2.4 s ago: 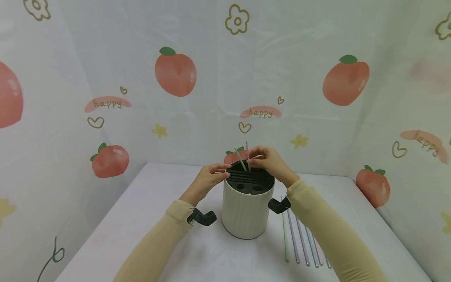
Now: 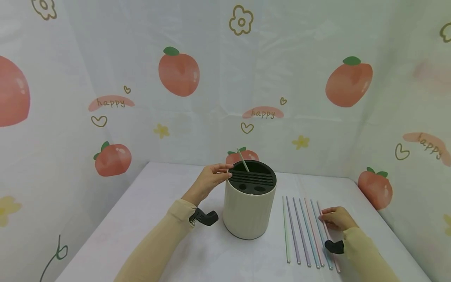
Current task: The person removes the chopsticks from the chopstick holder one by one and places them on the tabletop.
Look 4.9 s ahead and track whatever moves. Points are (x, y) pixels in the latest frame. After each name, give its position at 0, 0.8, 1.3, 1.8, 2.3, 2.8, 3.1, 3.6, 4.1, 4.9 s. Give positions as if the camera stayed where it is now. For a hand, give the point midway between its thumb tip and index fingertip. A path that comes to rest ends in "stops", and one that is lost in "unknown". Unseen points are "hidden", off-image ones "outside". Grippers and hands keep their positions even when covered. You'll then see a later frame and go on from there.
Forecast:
pale green chopstick: (245, 164) (245, 164) (245, 164) (245, 164) (245, 163) (259, 152) (295, 130) (332, 181) (336, 226) (333, 236)

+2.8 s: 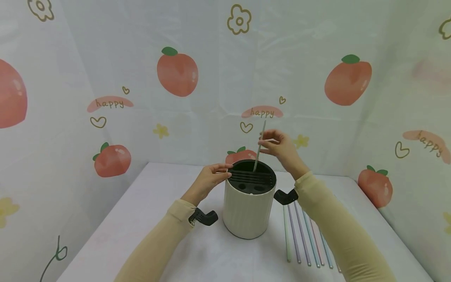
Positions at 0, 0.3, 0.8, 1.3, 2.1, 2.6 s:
pale green chopstick: (259, 151) (294, 129) (332, 180) (337, 225) (334, 235) (333, 235)
right hand: (259, 139) (306, 112) (339, 158) (330, 203) (326, 216) (325, 217)

